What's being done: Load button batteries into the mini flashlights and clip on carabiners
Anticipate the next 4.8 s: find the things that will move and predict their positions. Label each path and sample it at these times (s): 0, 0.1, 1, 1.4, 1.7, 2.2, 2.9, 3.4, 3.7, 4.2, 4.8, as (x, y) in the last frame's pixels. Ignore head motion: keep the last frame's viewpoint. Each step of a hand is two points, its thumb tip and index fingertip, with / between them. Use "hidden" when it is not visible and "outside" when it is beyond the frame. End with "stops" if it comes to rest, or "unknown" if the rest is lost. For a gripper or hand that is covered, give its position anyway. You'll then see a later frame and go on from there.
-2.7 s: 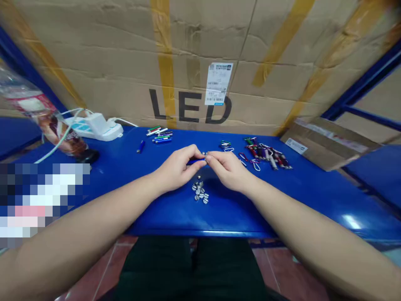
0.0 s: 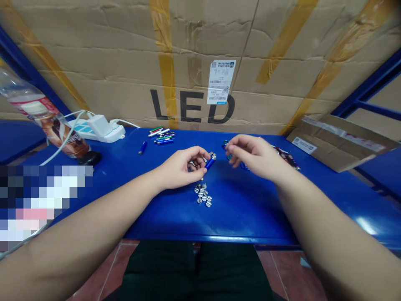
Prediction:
blue mini flashlight: (209, 164) (206, 161) (200, 161) (201, 160) (200, 159) (201, 159) (201, 159) (202, 158) (202, 162) (242, 148) hidden
blue carabiner: hidden (247, 164) (242, 163) (228, 152) (219, 149) (209, 151) (209, 153) (214, 159) (214, 167) (254, 134) hidden
left hand: (207, 171)/(209, 160) (203, 169)/(209, 160) (200, 165)/(203, 162) (202, 163)/(203, 163) (204, 163)/(209, 158) (205, 162)/(203, 161) (206, 161)/(200, 162) (204, 160)/(200, 160) (203, 166)/(205, 163) (203, 172)/(205, 159) (200, 173)/(204, 164)
right hand: (225, 147)/(229, 151) (241, 145)/(241, 147) (231, 160)/(227, 151) (216, 159)/(232, 154) (217, 153)/(225, 147) (209, 158)/(215, 150) (207, 161)/(214, 157) (211, 163)/(213, 159) (209, 171)/(206, 164) (244, 132)/(250, 136) (264, 140)/(257, 140)

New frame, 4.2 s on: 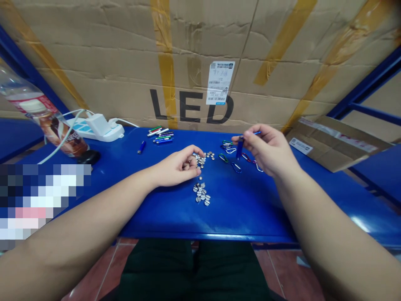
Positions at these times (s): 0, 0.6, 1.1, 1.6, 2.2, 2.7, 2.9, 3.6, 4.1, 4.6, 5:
blue mini flashlight: (239, 148) hidden hidden hidden hidden hidden hidden hidden hidden hidden (267, 153)
green mini flashlight with carabiner: (251, 141) (251, 141) (251, 141) (251, 141) (247, 143) (244, 145) stops
left hand: (201, 172)/(204, 159) (198, 172)/(203, 164) (196, 172)/(202, 164) (195, 173)/(202, 166) (194, 173)/(202, 169) stops
right hand: (241, 132)/(248, 136) (262, 140)/(254, 140) (255, 149)/(253, 145) (252, 148)/(251, 144) (248, 150)/(248, 147) (243, 153)/(244, 153) (242, 153)/(243, 153) (254, 149)/(255, 151) (250, 149)/(250, 151) (254, 144)/(252, 144) (259, 143)/(255, 133)

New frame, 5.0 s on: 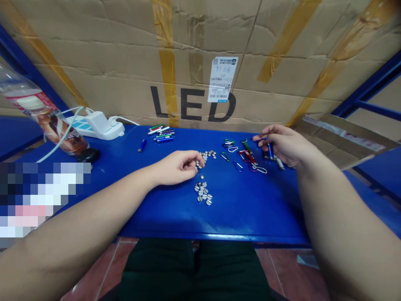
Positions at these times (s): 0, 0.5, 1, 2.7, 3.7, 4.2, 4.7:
blue mini flashlight: (165, 139) (165, 139) (165, 139) (165, 139) (169, 143) (170, 145) (178, 145)
left hand: (195, 172)/(203, 169) (195, 172)/(202, 169) (195, 172)/(203, 169) (164, 147)/(166, 141) (165, 145)/(168, 139) (165, 146)/(166, 143) (173, 145)/(174, 144)
right hand: (263, 142)/(258, 132) (256, 144)/(258, 138) (255, 135)/(264, 133) (238, 152)/(234, 151) (234, 153)/(232, 154) (233, 161)/(232, 158) (222, 166)/(212, 157)

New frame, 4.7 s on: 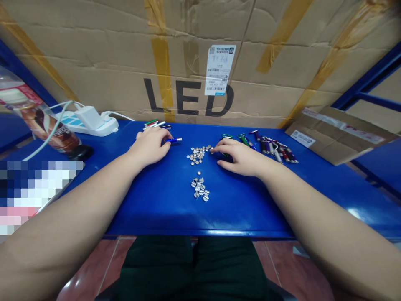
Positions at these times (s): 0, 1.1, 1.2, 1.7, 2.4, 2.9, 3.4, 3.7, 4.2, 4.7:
blue mini flashlight: (173, 140) (176, 144) (178, 145) (171, 144) (173, 146) (179, 146) (196, 156) (194, 156) (186, 152) (186, 152)
left hand: (169, 141)/(170, 140) (174, 147)/(175, 144) (176, 148)/(176, 146) (176, 149)/(177, 147) (174, 151)/(178, 141) (188, 149)/(192, 144) (202, 161)/(203, 154) (200, 160)/(202, 154) (194, 157)/(196, 155) (193, 158)/(195, 156)
right hand: (219, 161)/(209, 153) (218, 159)/(211, 158) (218, 160)/(211, 159) (216, 161)/(211, 159) (216, 159)/(212, 159) (213, 157)/(213, 158) (206, 156)/(208, 157) (207, 156)/(206, 155) (208, 164)/(201, 162) (207, 165)/(204, 164)

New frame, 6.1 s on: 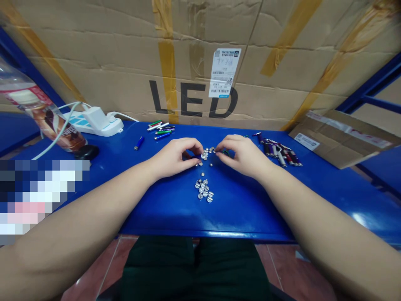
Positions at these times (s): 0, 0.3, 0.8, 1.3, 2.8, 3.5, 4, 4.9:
small flashlight end cap: (211, 165) (211, 165) (211, 165) (211, 165) (211, 165) (221, 180) (215, 169) (203, 162)
left hand: (201, 161)/(201, 155) (198, 160)/(202, 153) (197, 160)/(200, 154) (199, 162)/(200, 156) (197, 165)/(201, 158) (195, 162)/(198, 158) (200, 158)/(195, 149) (202, 166)/(200, 159)
right hand: (218, 155)/(215, 156) (215, 161)/(208, 161) (221, 164)/(216, 165) (238, 194)/(229, 179) (204, 160)/(201, 162) (223, 182)/(216, 175) (220, 169)/(213, 171) (206, 163)/(204, 165)

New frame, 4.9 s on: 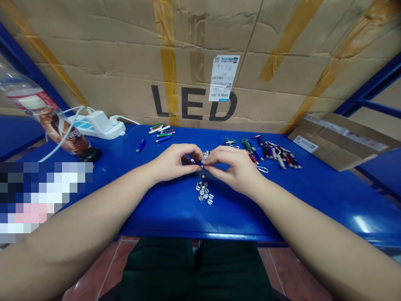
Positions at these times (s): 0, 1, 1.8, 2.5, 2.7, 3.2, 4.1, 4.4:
left hand: (202, 168)/(201, 162) (198, 163)/(201, 157) (199, 164)/(204, 160) (204, 161)/(209, 163) (204, 163)/(207, 164) (206, 164)/(208, 168) (205, 162)/(205, 164) (206, 165)/(207, 168)
right hand: (206, 166)/(205, 168) (230, 162)/(226, 161) (212, 162)/(210, 162) (210, 162)/(208, 164) (206, 163)/(210, 168) (206, 166)/(211, 169) (205, 162)/(209, 168) (208, 165)/(210, 170)

